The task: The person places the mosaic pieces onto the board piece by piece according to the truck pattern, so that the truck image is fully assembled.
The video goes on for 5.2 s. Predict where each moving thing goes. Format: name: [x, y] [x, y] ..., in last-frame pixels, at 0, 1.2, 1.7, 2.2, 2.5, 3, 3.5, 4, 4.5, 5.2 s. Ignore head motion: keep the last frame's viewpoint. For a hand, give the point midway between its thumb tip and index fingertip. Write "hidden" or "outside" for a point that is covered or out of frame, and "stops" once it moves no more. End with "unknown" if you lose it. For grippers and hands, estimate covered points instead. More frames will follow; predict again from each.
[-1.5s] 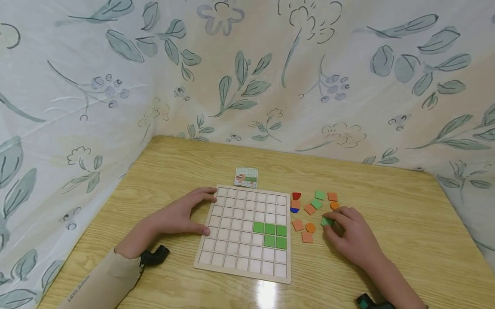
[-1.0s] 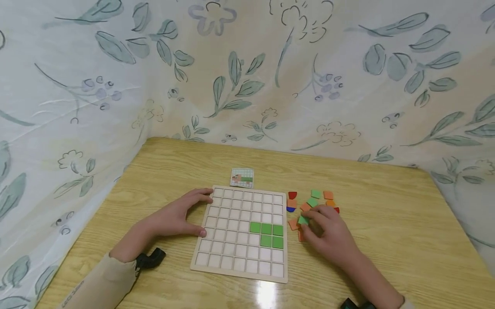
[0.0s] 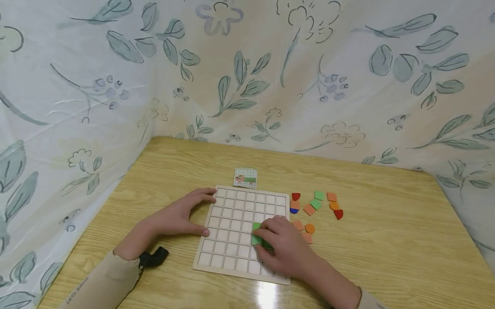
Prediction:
light green square tile: [316, 203] [316, 203] [316, 203] [316, 203] [316, 203] [316, 202] [320, 203] [320, 204] [320, 203] [289, 215]
right hand: [257, 241] [258, 240] [274, 225] [306, 206] [315, 205] [318, 205] [319, 206] [320, 206] [319, 206] [289, 218]

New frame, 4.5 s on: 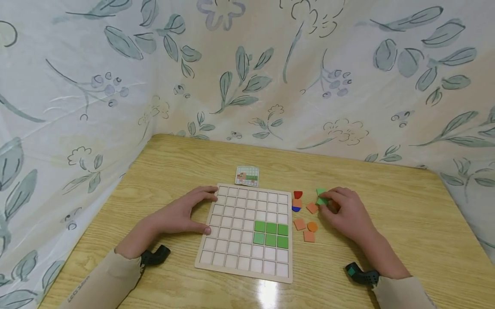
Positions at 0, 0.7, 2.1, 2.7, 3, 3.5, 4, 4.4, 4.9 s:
light green square tile: [323, 201] [291, 213] [248, 224] stops
right hand: [322, 204] [292, 215] [248, 225] [248, 226] [255, 222] [267, 215] [294, 202] [322, 192] [323, 194]

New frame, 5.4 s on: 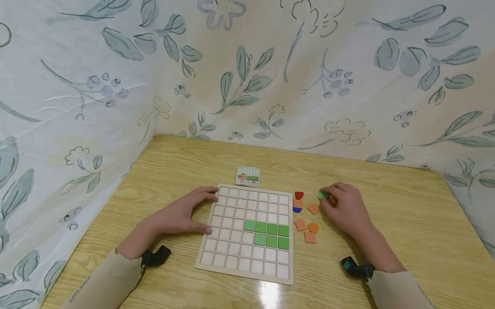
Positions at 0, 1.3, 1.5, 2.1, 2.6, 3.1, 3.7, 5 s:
light green square tile: [323, 195] [284, 209] [276, 215] [249, 233] stops
right hand: [324, 197] [285, 211] [276, 217] [249, 234] [246, 239] [246, 239] [250, 238] [315, 205]

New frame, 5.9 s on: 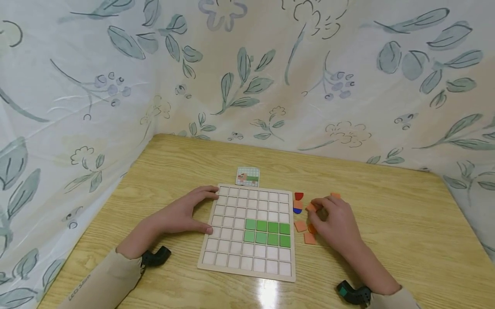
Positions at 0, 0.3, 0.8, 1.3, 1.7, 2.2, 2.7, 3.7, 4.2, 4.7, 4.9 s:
orange square tile: [311, 208] [299, 208] [260, 222] [238, 232] stops
right hand: [313, 210] [301, 212] [261, 224] [238, 234] [237, 235] [239, 236] [247, 233] [300, 224] stops

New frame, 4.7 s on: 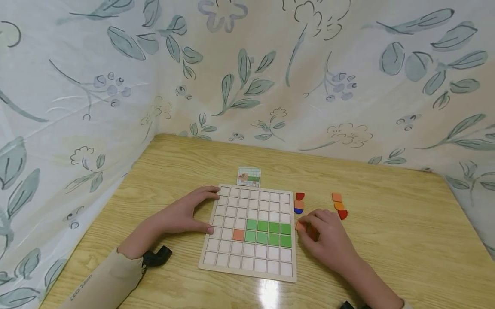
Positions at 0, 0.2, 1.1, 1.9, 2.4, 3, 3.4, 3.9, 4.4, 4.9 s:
orange square tile: [301, 226] [302, 225] [260, 231] [240, 224] stops
right hand: [301, 228] [303, 227] [260, 233] [238, 225] [237, 225] [237, 225] [240, 227] [258, 226] [289, 231] [308, 240]

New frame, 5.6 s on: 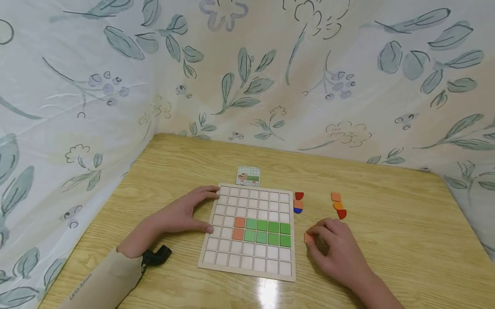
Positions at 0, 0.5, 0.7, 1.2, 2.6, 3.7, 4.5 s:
orange square tile: [309, 238] [309, 238] [307, 237] [293, 235] [241, 212] stops
right hand: [309, 240] [310, 240] [309, 239] [293, 236] [240, 213] [246, 217] [286, 195]

